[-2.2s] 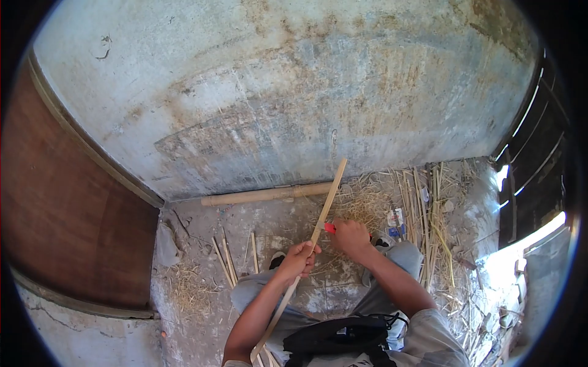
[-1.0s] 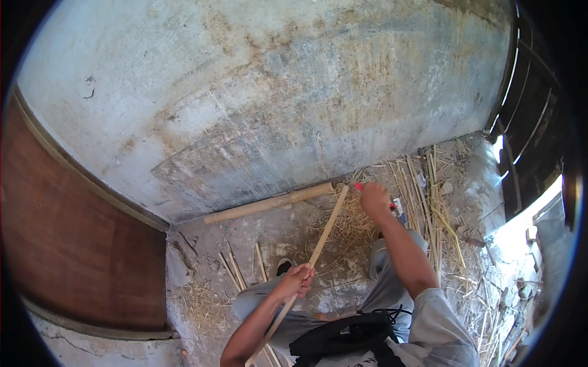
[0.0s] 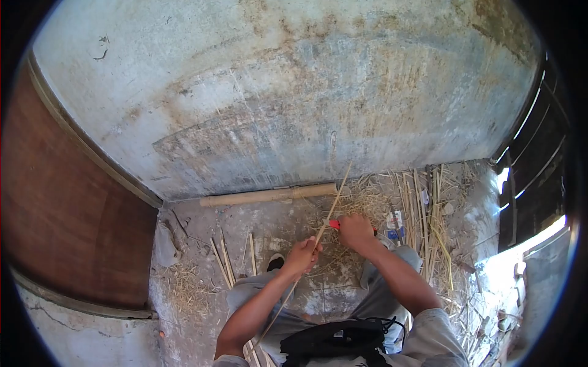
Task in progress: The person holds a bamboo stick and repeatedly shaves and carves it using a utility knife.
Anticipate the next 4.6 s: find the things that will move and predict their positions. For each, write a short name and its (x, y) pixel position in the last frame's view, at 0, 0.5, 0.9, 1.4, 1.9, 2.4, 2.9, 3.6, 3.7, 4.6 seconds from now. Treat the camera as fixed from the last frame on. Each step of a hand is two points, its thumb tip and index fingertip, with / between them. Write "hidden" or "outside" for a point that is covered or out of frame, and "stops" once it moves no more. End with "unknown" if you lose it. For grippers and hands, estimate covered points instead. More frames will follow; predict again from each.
long flat bamboo strip: (311, 254) (311, 258) (311, 259) (307, 261) (307, 269) (289, 272) (303, 254) (309, 251) (309, 252) (308, 260)
red utility knife: (346, 227) (347, 230) (345, 228) (344, 225) (352, 216) (361, 216) (343, 222) (338, 228) (338, 230) (339, 225)
left hand: (314, 237)/(319, 250) (315, 241)/(319, 254) (315, 241)/(318, 255) (313, 242)/(314, 255) (310, 256)/(311, 269) (286, 275)/(290, 286) (309, 237)/(303, 239) (315, 238)/(319, 249) (316, 239)/(319, 249) (315, 242)/(314, 253)
right hand: (342, 228)/(343, 225) (342, 230)/(342, 230) (341, 228)/(342, 229) (340, 226)/(341, 227) (348, 217)/(348, 217) (358, 215)/(360, 213) (333, 221)/(338, 217) (329, 230)/(332, 224) (330, 231)/(333, 226) (334, 225)/(335, 226)

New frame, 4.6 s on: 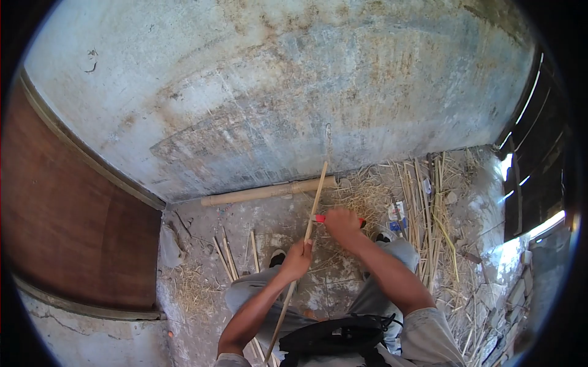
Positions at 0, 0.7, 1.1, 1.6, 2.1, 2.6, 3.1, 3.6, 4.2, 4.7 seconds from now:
long flat bamboo strip: (302, 257) (303, 259) (303, 265) (300, 271) (289, 261) (299, 248) (301, 254) stops
red utility knife: (334, 220) (342, 212) (345, 207) (365, 198) (342, 217) (337, 220) (336, 221) (334, 218) (344, 209) (343, 209)
left hand: (309, 239)/(309, 249) (313, 245)/(312, 256) (313, 255)/(311, 269) (300, 282)/(297, 294) (294, 238)/(303, 247) (306, 225)/(315, 239) (309, 230)/(311, 245) (309, 228)/(310, 242) (312, 234)/(312, 247) (314, 235)/(313, 248)
right hand: (329, 220)/(330, 221) (337, 210)/(338, 212) (340, 205)/(342, 207) (360, 199)/(361, 197) (336, 217)/(337, 213) (333, 221)/(333, 218) (331, 219)/(333, 221) (330, 216)/(331, 218) (339, 207)/(341, 208) (338, 208)/(340, 209)

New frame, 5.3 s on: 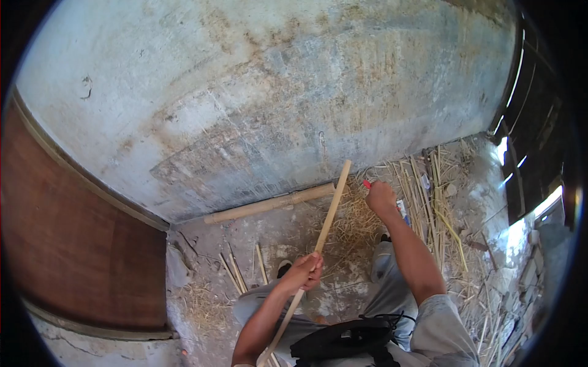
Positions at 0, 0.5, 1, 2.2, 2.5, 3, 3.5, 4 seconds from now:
long flat bamboo strip: (313, 260) (308, 257) (310, 256) (316, 267) (312, 270) (294, 245) (295, 257) (297, 247)
red utility knife: (375, 192) (347, 212) (342, 221) (361, 199) (371, 193) (354, 195) (343, 207) (334, 204)
left hand: (316, 252)/(317, 266) (311, 245)/(320, 253) (313, 247)/(316, 259) (319, 259)/(319, 273) (314, 264)/(313, 278) (297, 233)/(304, 239) (302, 233)/(308, 243) (299, 224)/(311, 236)
right hand: (372, 192)/(376, 191) (338, 213)/(341, 207) (334, 222)/(336, 221) (359, 197)/(360, 196) (368, 193)/(368, 193) (351, 200)/(355, 189) (341, 207)/(344, 207) (329, 206)/(334, 203)

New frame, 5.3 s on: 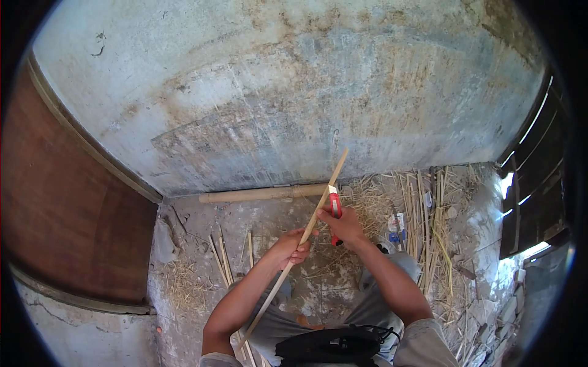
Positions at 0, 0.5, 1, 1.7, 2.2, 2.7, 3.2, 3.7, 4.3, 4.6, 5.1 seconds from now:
red utility knife: (336, 212) (336, 212) (335, 212) (334, 213) (333, 214) (333, 212) (333, 212) (326, 217) stops
left hand: (306, 229)/(316, 234) (307, 224)/(317, 234) (316, 234)/(316, 239) (323, 241)/(318, 239) (315, 238)/(312, 235) (298, 220)/(300, 223) (314, 230)/(321, 234) (299, 227)/(306, 235) (302, 229)/(310, 236) stops

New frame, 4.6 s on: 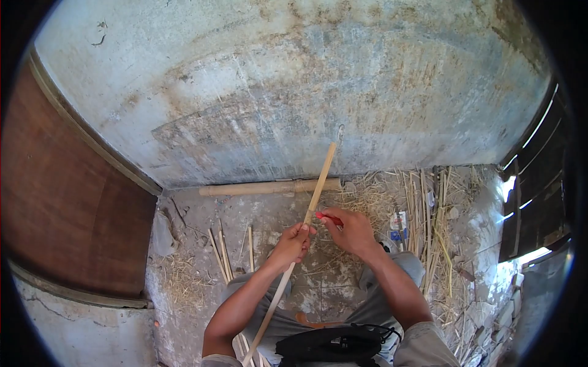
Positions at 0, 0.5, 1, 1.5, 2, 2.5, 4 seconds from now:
red utility knife: (331, 219) (333, 218) (335, 215) (334, 215) (333, 217) (327, 221) (362, 195)
left hand: (306, 225)/(313, 233) (309, 228)/(314, 236) (308, 227)/(314, 236) (307, 224)/(311, 233) (303, 223)/(314, 235) (301, 223)/(312, 238) (312, 241)/(320, 255)
right hand: (325, 219)/(327, 215) (325, 219)/(334, 218) (326, 216)/(336, 214) (328, 216)/(335, 212) (326, 218)/(330, 213) (321, 223)/(327, 216) (356, 192)/(362, 190)

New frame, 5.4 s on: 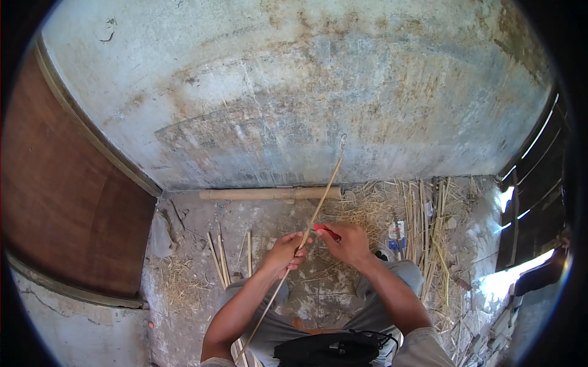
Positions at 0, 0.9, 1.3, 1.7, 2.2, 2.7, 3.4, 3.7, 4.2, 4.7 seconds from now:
long flat bamboo strip: (296, 254) (298, 256) (298, 260) (299, 263) (299, 269) (285, 269) (307, 254) (307, 256) (296, 254) (295, 253)
red utility knife: (328, 231) (324, 232) (331, 222) (340, 213) (352, 204) (348, 206) (342, 210) (346, 208) (333, 218) (327, 227)
left hand: (301, 233)/(310, 242) (302, 235)/(307, 245) (302, 239)/(307, 249) (303, 240)/(308, 251) (302, 254)/(306, 266) (278, 267)/(287, 278) (313, 234)/(321, 244) (314, 237)/(323, 243) (302, 237)/(311, 243) (300, 236)/(312, 240)
right hand: (322, 233)/(326, 226) (317, 235)/(324, 228) (324, 224)/(333, 219) (330, 215)/(337, 211) (346, 202)/(352, 204) (363, 210)/(370, 215) (329, 209)/(331, 218) (327, 206)/(331, 215) (332, 212)/(331, 208) (325, 228)/(324, 219)

